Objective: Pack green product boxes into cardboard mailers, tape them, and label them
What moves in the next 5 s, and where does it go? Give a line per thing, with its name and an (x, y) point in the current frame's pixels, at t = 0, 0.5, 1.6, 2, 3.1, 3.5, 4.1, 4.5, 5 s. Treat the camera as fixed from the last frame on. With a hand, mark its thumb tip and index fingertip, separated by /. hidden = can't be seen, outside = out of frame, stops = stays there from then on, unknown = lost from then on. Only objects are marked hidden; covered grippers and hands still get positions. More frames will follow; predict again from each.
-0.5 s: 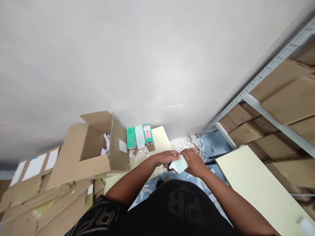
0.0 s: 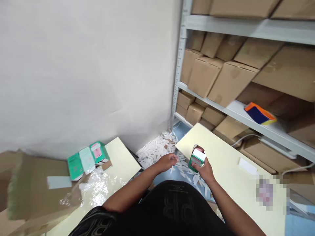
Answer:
green product box with pink picture: (197, 159) (222, 158) (223, 160) (224, 159) (221, 156) (223, 154) (235, 149) hidden hidden
pink bottle: hidden (222, 156) (224, 158) (228, 158) (223, 155) (235, 152) (244, 145) (242, 141) (238, 137)
left hand: (178, 161)/(178, 160) (222, 155)/(217, 149) (217, 162)/(226, 157) (221, 163)/(226, 151) (218, 162)/(228, 151) (222, 160)/(230, 149) (242, 136)/(239, 134) (249, 135)/(246, 134) (247, 135)/(242, 132)
right hand: (193, 164)/(198, 157) (216, 162)/(218, 157) (231, 159)/(227, 157) (232, 161)/(232, 159) (221, 157)/(226, 156) (235, 154)/(242, 151) (244, 160)/(255, 156) (241, 147)/(239, 144) (235, 146)/(234, 144)

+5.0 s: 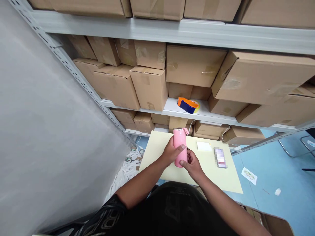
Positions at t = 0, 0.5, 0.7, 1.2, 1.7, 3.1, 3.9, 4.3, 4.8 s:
pink bottle: (180, 147) (178, 152) (178, 152) (181, 150) (180, 151) (187, 153) hidden hidden hidden
left hand: (184, 145)/(182, 138) (182, 148)/(177, 139) (181, 147)/(181, 138) (185, 146)/(182, 138) (186, 150)/(180, 140) (184, 158)/(184, 148) (182, 155)/(184, 144) (184, 157)/(186, 150) (185, 156)/(182, 151)
right hand: (181, 161)/(182, 153) (180, 164)/(179, 154) (179, 167)/(176, 157) (179, 165)/(180, 152) (185, 156)/(184, 150) (185, 156)/(188, 148) (188, 154)/(188, 151) stops

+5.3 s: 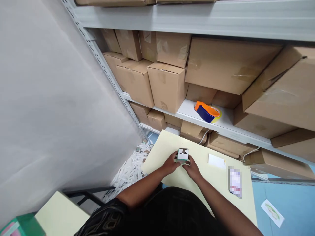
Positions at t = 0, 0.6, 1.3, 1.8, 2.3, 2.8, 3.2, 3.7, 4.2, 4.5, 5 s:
green product box with pink picture: (183, 157) (169, 134) stops
orange and blue tape dispenser: (207, 112) (207, 112) (205, 112) (210, 142) (198, 164) stops
left hand: (181, 164)/(180, 152) (165, 137)/(166, 129) (158, 159)/(158, 158) (168, 174)/(168, 171) (154, 190)/(156, 186) (142, 195)/(145, 191) (133, 208)/(135, 202) outside outside outside unknown
right hand: (184, 164)/(185, 155) (167, 139)/(171, 133) (208, 119)/(210, 113) (213, 156)/(214, 151) (198, 172)/(198, 167) (177, 201)/(177, 195) (168, 181)/(170, 181) (130, 216)/(133, 213) outside outside unknown

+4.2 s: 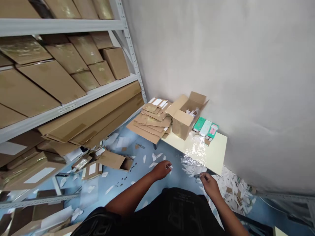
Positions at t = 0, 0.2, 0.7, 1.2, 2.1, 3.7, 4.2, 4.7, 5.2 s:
small cardboard mailer with white labels: (156, 105) (156, 105) (156, 105) (152, 103) (144, 95) (284, 233) outside outside outside
left hand: (171, 169)/(172, 166) (161, 158)/(162, 157) (145, 132)/(146, 131) (144, 105)/(143, 105) (138, 99)/(139, 99) (287, 206)/(289, 213) outside outside outside
right hand: (201, 175)/(199, 176) (186, 160)/(185, 161) (165, 135)/(164, 138) (158, 128)/(158, 130) (161, 141)/(162, 144) outside outside outside outside

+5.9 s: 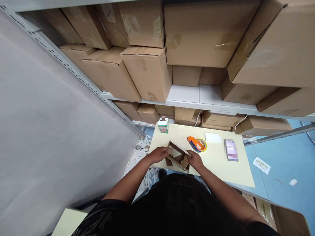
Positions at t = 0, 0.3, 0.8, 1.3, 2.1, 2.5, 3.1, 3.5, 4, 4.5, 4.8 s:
orange and blue tape dispenser: (197, 144) (197, 144) (197, 144) (197, 144) (198, 147) (181, 154) (179, 155) (178, 155) stops
left hand: (168, 156)/(170, 154) (171, 157)/(170, 156) (170, 156)/(169, 142) (169, 157)/(173, 151) (172, 155)/(174, 155) (170, 146)/(174, 150) (169, 146)/(172, 150) (170, 148)/(172, 150) (167, 146)/(172, 148) (166, 146)/(170, 150) (169, 149)/(169, 152)
right hand: (187, 155)/(184, 152) (186, 153)/(184, 151) (183, 162)/(186, 151) (185, 157)/(188, 149) (197, 147)/(199, 153) (180, 153)/(186, 159) (179, 153)/(184, 159) (179, 153)/(184, 159) stops

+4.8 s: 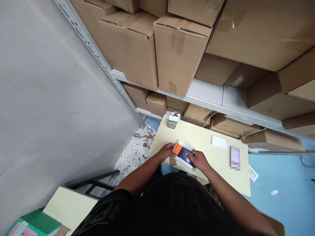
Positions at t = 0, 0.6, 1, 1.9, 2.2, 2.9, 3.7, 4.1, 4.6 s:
orange and blue tape dispenser: (184, 155) (193, 160) (192, 158) (212, 168) (221, 173) (212, 170) (215, 156) stops
small cardboard mailer with white labels: (182, 158) (182, 155) (185, 153) (188, 153) (188, 153) (189, 153) (187, 154) (188, 148) (188, 149)
left hand: (177, 147)/(176, 150) (173, 148)/(174, 148) (177, 156)/(183, 146) (183, 160)/(187, 143) (183, 160)/(187, 143) (184, 159)/(187, 143) (178, 148)/(178, 143) (178, 153)/(176, 145) (180, 143)/(180, 141)
right hand: (185, 153)/(190, 160) (193, 158)/(197, 163) (192, 155)/(197, 161) (210, 163)/(216, 173) (220, 169)/(226, 178) (212, 162)/(214, 173) (200, 160)/(198, 159) (196, 163)/(198, 155) unknown

